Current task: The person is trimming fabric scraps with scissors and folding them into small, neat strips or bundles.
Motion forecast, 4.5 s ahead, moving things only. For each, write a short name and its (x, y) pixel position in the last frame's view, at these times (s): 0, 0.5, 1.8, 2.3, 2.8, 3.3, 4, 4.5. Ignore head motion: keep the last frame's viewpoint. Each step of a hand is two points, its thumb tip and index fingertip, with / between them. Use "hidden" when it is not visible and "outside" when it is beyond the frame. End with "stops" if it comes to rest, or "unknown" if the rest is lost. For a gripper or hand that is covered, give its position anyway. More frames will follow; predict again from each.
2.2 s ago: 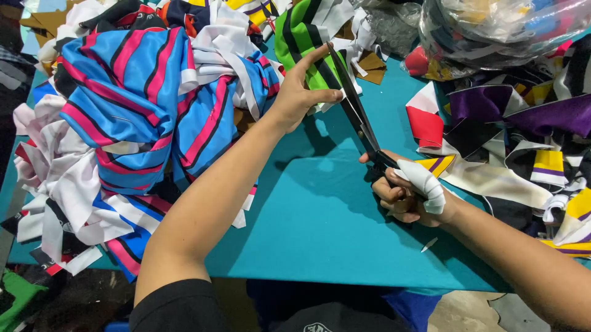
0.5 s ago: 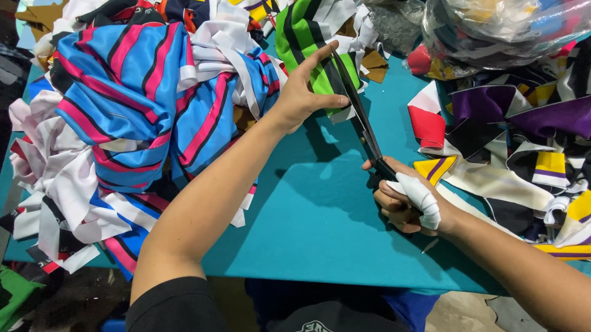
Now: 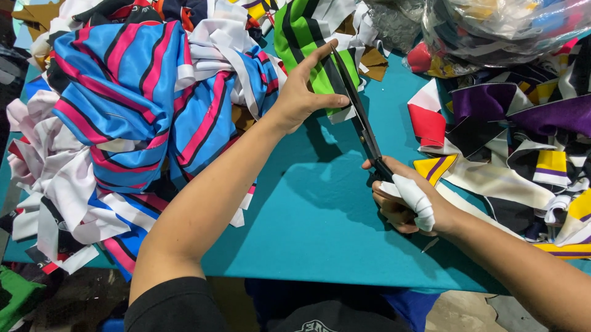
green, black and white striped fabric: (314, 52) (313, 53) (315, 56) (312, 54) (317, 59) stops
left hand: (348, 101)/(336, 43) (350, 105)/(336, 42) (344, 99)/(333, 40) (335, 77)/(329, 35) (342, 95)/(333, 40) stops
right hand: (375, 187)/(363, 167) (392, 175)/(366, 163) (382, 188)/(363, 165) (378, 192)/(363, 165) (383, 183)/(363, 166) (381, 193)/(364, 167) (380, 187)/(362, 166) (380, 194)/(364, 167)

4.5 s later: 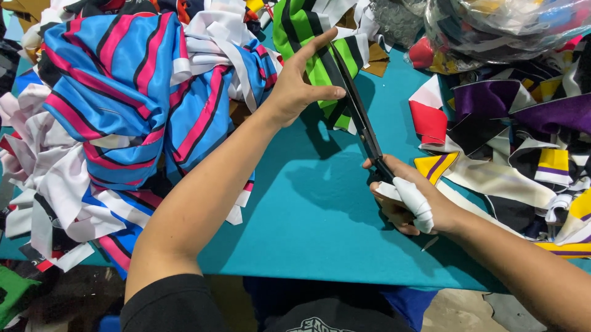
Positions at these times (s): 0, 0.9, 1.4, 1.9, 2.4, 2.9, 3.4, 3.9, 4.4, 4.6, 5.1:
left hand: (344, 92)/(335, 33) (343, 92)/(335, 32) (335, 75)/(334, 35) (343, 91)/(334, 33) (335, 77)/(332, 35) (342, 92)/(334, 34) (334, 77)/(333, 37) (344, 92)/(335, 36) (339, 83)/(336, 37) (342, 91)/(335, 33) (337, 75)/(334, 34)

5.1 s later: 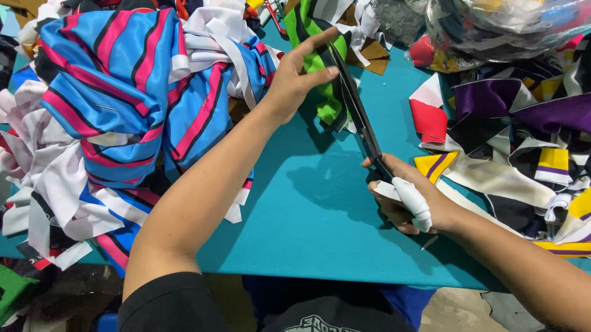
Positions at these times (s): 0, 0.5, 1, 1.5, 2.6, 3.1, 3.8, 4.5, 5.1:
large black scissors: (366, 133) (368, 132) (366, 133) (366, 133) (385, 144) (402, 139) (384, 149) stops
green, black and white striped fabric: (319, 59) (326, 60) (320, 60) (326, 62) (315, 64) (329, 67) (329, 62) (323, 62) (328, 48)
left hand: (337, 73)/(335, 31) (344, 90)/(336, 30) (337, 77)/(338, 35) (344, 92)/(337, 32) (279, 37)/(299, 33) (319, 71)/(344, 62) (321, 76)/(343, 60) (316, 53)/(324, 28) (306, 49)/(305, 20)
right hand: (381, 192)/(364, 164) (382, 187)/(364, 164) (379, 189)/(364, 165) (380, 191)/(364, 163) (407, 204)/(395, 147) (472, 186)/(419, 128) (407, 126)/(395, 108) (326, 97)/(343, 67) (352, 47)/(353, 38)

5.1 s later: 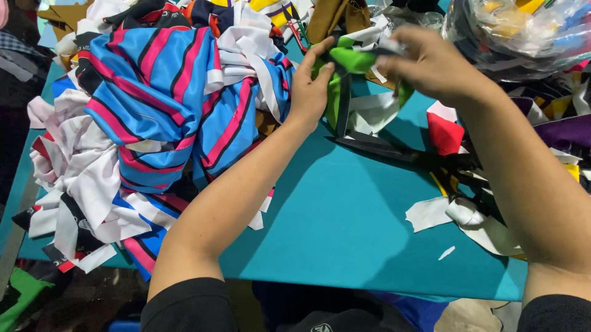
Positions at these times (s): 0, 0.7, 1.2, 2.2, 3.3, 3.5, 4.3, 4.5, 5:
green, black and white striped fabric: (355, 65) (391, 92) (372, 92) (369, 88) (369, 84) (373, 80) (359, 102) (367, 96) (379, 96)
left hand: (332, 65)/(333, 38) (369, 99)/(356, 90) (330, 44)/(320, 56) (294, 76)/(312, 47) (333, 72)/(333, 48) (334, 107)/(332, 86) (349, 78)/(323, 74) (335, 63)/(338, 55) (342, 111)/(337, 117)
right hand: (379, 64)/(380, 56) (446, 94)/(449, 86) (404, 127)/(403, 122) (427, 98)/(424, 89) (429, 106)/(433, 89) (416, 109)/(424, 86) (398, 129)/(409, 133) (406, 128)/(413, 130) (406, 116)/(410, 84)

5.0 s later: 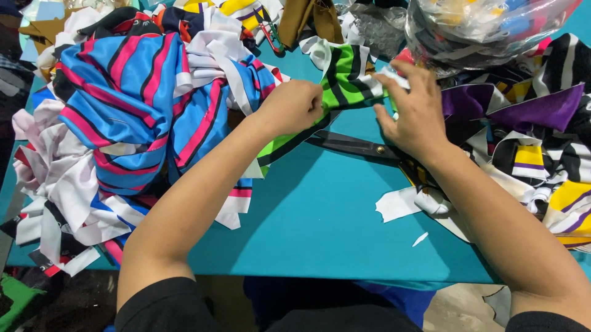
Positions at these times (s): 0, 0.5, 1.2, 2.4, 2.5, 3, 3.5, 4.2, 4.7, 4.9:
large black scissors: (380, 150) (380, 150) (380, 150) (359, 128) (356, 132) (365, 134) (360, 127) (385, 94) (383, 96) (384, 106)
green, black and white striped fabric: (344, 88) (343, 95) (328, 89) (319, 82) (319, 82) (319, 82) (319, 82) (314, 93) (320, 97) (321, 96)
left hand: (315, 106)/(311, 112) (345, 64)/(327, 60) (311, 47)/(288, 2) (354, 127)/(362, 127) (345, 118)/(353, 126) (342, 114)/(355, 123) (332, 106)/(348, 115) (326, 83)/(311, 99) (332, 114)/(296, 121) (320, 118)/(307, 122)
right hand: (376, 107)/(376, 75) (367, 121)/(368, 117) (375, 108)/(378, 94) (359, 149)/(360, 127) (356, 145)/(356, 124) (406, 174)/(405, 148) (397, 179)/(397, 125) (419, 151)/(394, 146) (412, 148)/(392, 125) (402, 170)/(376, 131)

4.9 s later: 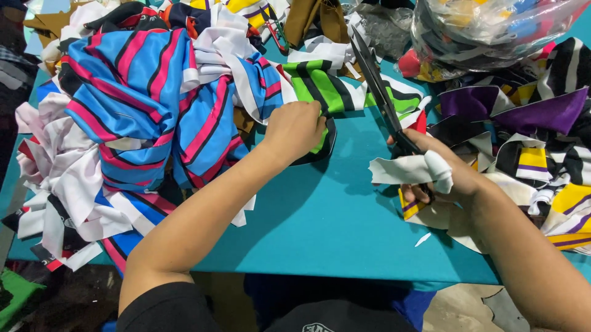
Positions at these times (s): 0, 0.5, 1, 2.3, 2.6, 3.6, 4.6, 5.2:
large black scissors: (388, 109) (379, 117) (375, 117) (392, 100) (394, 101) (371, 126) (366, 133) (364, 136)
left hand: (323, 119)/(310, 123) (322, 106)/(312, 108) (326, 98)/(331, 69) (331, 106)/(352, 110) (333, 90)/(346, 72) (333, 94)/(330, 57) (344, 101)/(331, 52) (331, 78)/(328, 47)
right hand: (405, 173)/(380, 134) (407, 156)/(377, 150) (402, 141)/(375, 147) (418, 140)/(392, 132) (418, 143)/(391, 136) (418, 167)/(384, 165) (386, 180)/(367, 165) (381, 181)/(363, 166)

